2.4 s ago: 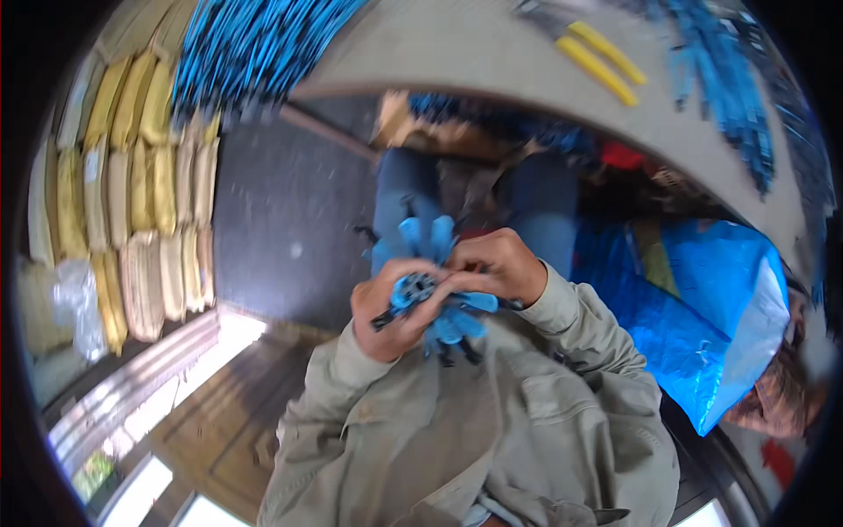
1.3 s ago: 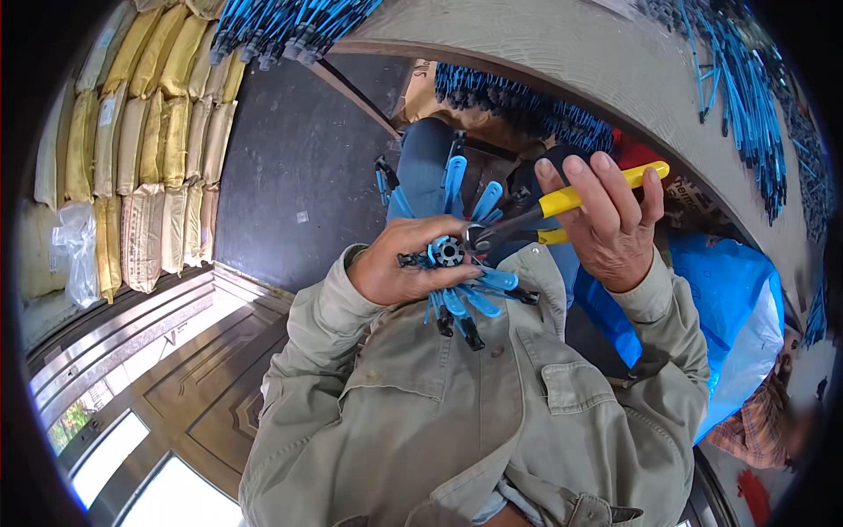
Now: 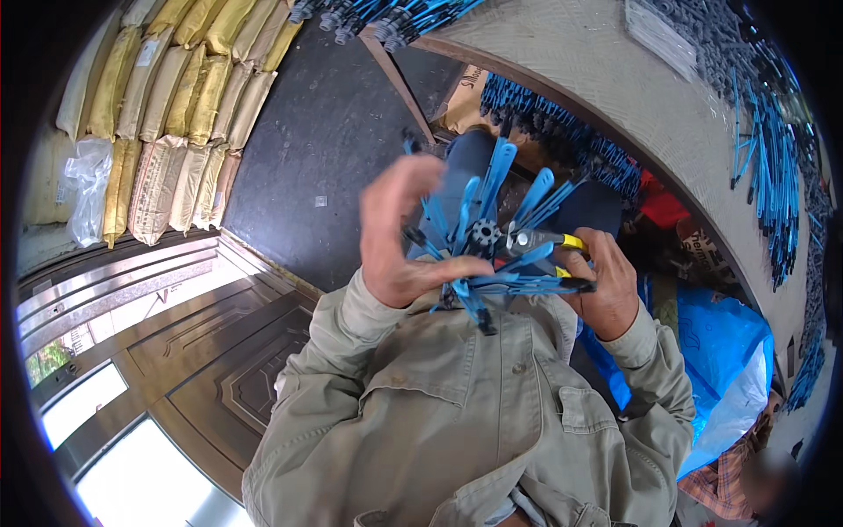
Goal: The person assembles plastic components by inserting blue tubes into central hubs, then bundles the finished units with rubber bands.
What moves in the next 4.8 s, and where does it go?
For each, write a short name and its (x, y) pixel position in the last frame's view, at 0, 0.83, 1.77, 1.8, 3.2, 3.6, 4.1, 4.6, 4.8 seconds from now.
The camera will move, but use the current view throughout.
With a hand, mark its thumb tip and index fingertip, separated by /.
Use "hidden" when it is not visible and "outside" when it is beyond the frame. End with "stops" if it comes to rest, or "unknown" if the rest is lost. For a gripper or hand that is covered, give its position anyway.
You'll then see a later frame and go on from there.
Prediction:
yellow-handled pliers: (551, 250) (541, 245) (587, 248) (586, 248) (580, 257) (542, 279) (539, 301) (576, 316) (565, 331)
blue rib assembly with gray hub: (485, 238) (477, 222) (516, 220) (518, 220) (508, 228) (476, 264) (470, 284) (500, 289) (496, 295)
left hand: (484, 246)/(456, 171) (426, 263)/(355, 178) (434, 254)/(443, 226) (442, 263)/(449, 237) (373, 328)/(372, 306) (427, 307)/(429, 263) (492, 317)/(498, 264) (513, 323)/(520, 282) (506, 332)/(522, 285)
right hand: (557, 287)/(568, 253) (538, 273)/(556, 246) (575, 268)/(589, 246) (574, 267)/(589, 245) (573, 274)/(589, 259) (552, 297)/(568, 277) (552, 309)/(567, 292) (591, 369)/(590, 359) (589, 338)/(581, 372)

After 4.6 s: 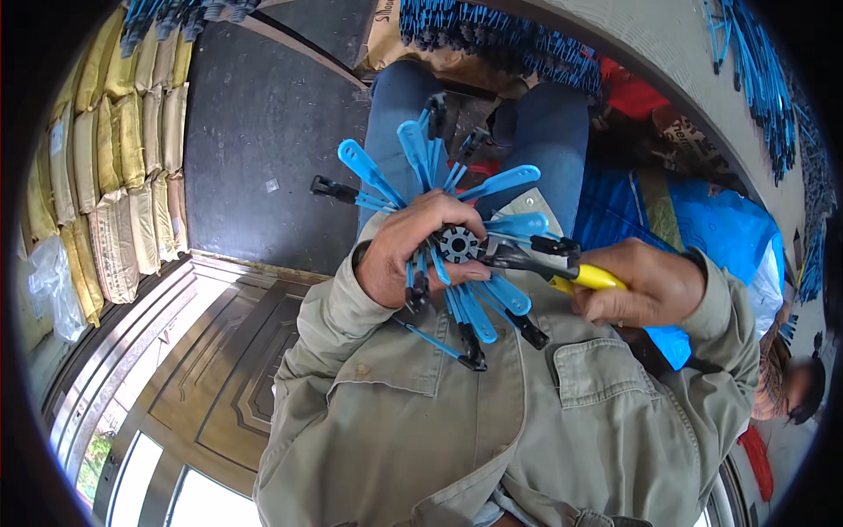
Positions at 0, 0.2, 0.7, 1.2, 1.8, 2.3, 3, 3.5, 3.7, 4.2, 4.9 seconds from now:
yellow-handled pliers: (553, 269) (542, 290) (531, 267) (526, 273) (515, 274) (520, 246) (532, 239) (547, 233) (526, 219) (681, 27) outside
blue rib assembly with gray hub: (456, 245) (451, 255) (426, 240) (432, 243) (424, 249) (423, 237) (418, 230) (440, 221) (425, 188) hidden hidden
left hand: (482, 281)/(477, 232) (475, 296)/(480, 236) (470, 286)/(476, 222) (463, 294)/(474, 222) (455, 303)/(469, 229) (465, 274)/(455, 206) (455, 261)/(450, 205) (472, 248)/(466, 209) (464, 215)/(452, 181) unknown
right hand: (586, 326)/(585, 304) (579, 284)/(576, 320) (579, 321)/(549, 287) (580, 290)/(529, 280) (579, 297)/(523, 274) (547, 271)/(542, 236) (567, 266)/(559, 244) (600, 262)/(574, 244) (576, 251)/(553, 224) (670, 67)/(686, 42) (629, 41)/(652, 20)

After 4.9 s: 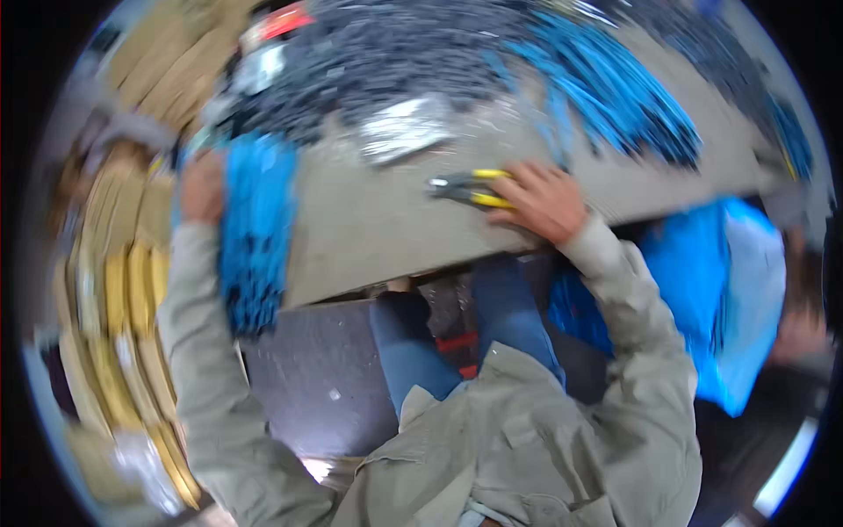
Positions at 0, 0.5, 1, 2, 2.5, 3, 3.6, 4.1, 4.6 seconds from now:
yellow-handled pliers: (477, 188) (511, 188) stops
right hand: (503, 219)/(508, 185) (499, 315)/(503, 310) (543, 213)/(544, 210) (547, 233)/(543, 229) (551, 306)/(549, 302) (520, 204)/(524, 193) (536, 237)/(539, 232) (567, 277)/(568, 274) (543, 391)/(528, 387)

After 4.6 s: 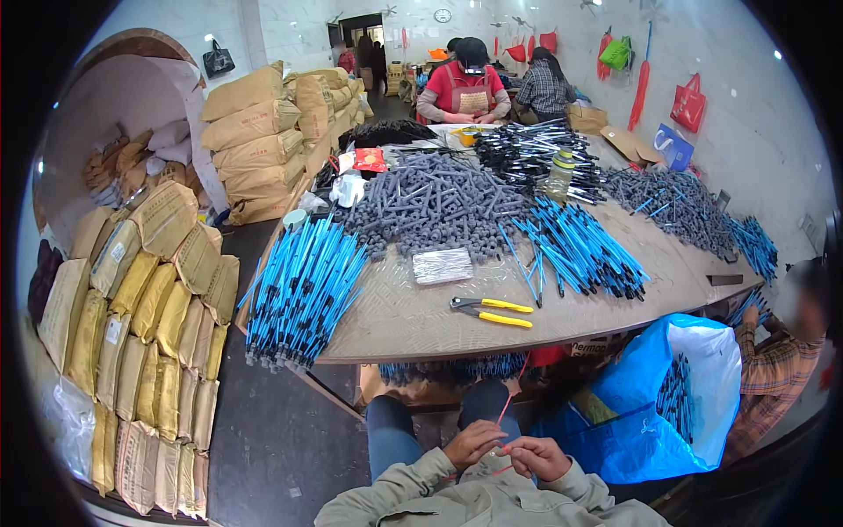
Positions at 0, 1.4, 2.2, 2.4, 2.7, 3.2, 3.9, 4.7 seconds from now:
bundle of blue rib assemblies: (303, 290) (303, 290) (303, 290) (303, 290) (303, 290) (303, 290) (303, 290) (343, 293)
red plastic tying strip: (504, 415) (328, 414) (312, 348) (320, 349) (289, 347) (279, 318) (300, 305) (344, 268)
left hand: (496, 447)/(507, 434) (272, 441)/(287, 438) (303, 371)/(319, 368) (301, 371)/(318, 367) (272, 362)/(286, 362) (239, 322)/(249, 326) (279, 308)/(281, 314) (299, 290)/(298, 298)
right hand: (511, 457)/(499, 456) (396, 361)/(390, 377) (281, 281)/(292, 288) (299, 271)/(306, 280) (292, 273)/(299, 281) (303, 246)/(304, 260) (305, 240)/(303, 252) (386, 280)/(389, 287)

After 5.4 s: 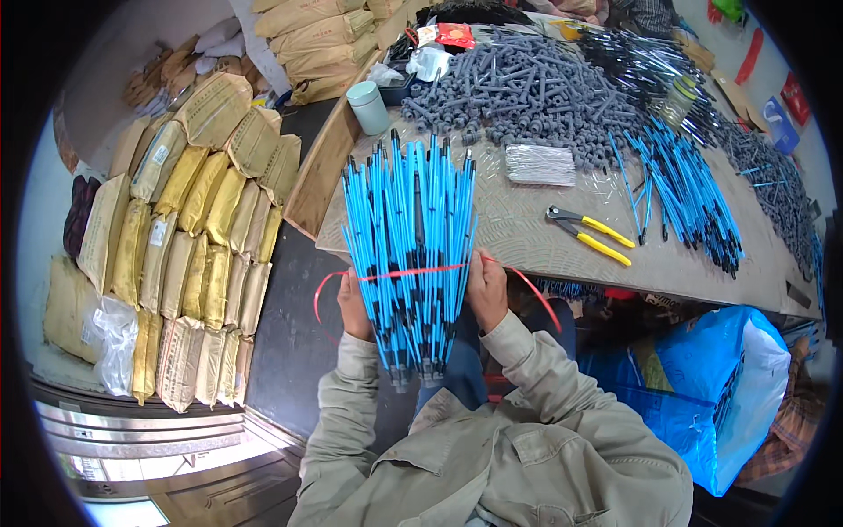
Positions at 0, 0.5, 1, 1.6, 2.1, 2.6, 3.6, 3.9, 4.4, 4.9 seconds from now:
bundle of blue rib assemblies: (411, 257) (412, 274) (404, 285) (413, 113) (407, 121) (434, 112) (400, 433) (393, 434) (406, 444) (409, 432)
red plastic tying strip: (415, 271) (423, 339) (486, 352) (556, 119) (517, 137) (536, 84) (439, 291) (405, 308) (367, 331) (442, 336)
left hand: (357, 272)/(367, 267) (382, 303)/(382, 285) (356, 318)/(374, 303) (367, 137)/(375, 123) (361, 137)/(367, 120) (414, 96)/(413, 85) (430, 308)/(432, 299) (422, 347)/(436, 353) (429, 357)/(433, 377) (431, 341)/(436, 365)
right hand: (472, 255)/(467, 262) (476, 277)/(471, 286) (460, 264)/(441, 261) (467, 96)/(449, 94) (433, 108)/(424, 117) (460, 103)/(451, 110) (422, 383)/(407, 367) (426, 378)/(413, 361) (402, 345)/(396, 343) (448, 328)/(441, 335)

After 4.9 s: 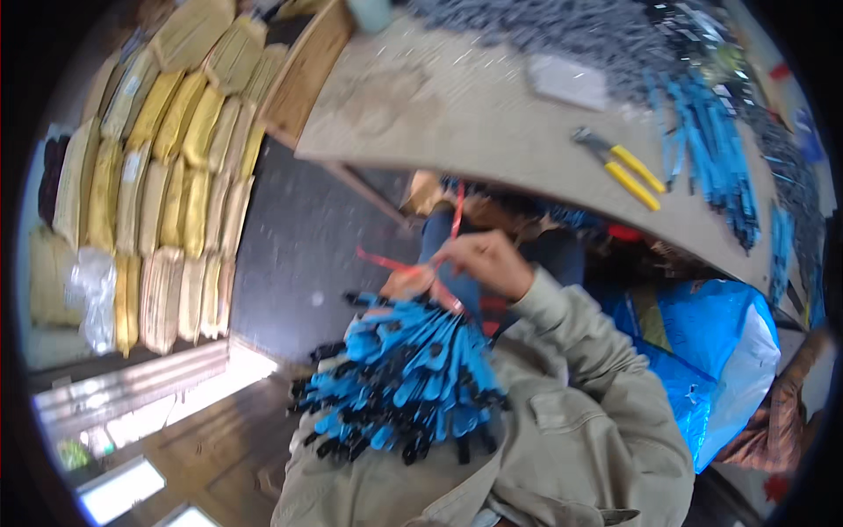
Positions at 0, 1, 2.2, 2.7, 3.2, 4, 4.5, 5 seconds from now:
bundle of blue rib assemblies: (402, 373) (402, 349) (401, 353) (377, 307) (462, 274) (468, 320) (485, 322) (498, 326)
red plastic tying strip: (441, 261) (486, 220) (520, 291) (481, 280) (503, 284) (493, 308) (473, 304) (478, 311)
left hand: (428, 266)/(433, 294) (414, 273)/(428, 287) (424, 239)/(440, 241) (408, 246)/(422, 229) (453, 305)/(467, 302) (495, 294)/(487, 300) (472, 296)/(467, 307) (472, 296)/(470, 295)
right hand: (450, 252)/(440, 259) (472, 255)/(451, 255) (514, 328)/(495, 330) (478, 308)/(463, 317) (477, 221)/(469, 225) (466, 259)/(461, 262) (478, 267)/(468, 272) (493, 295)/(480, 294)

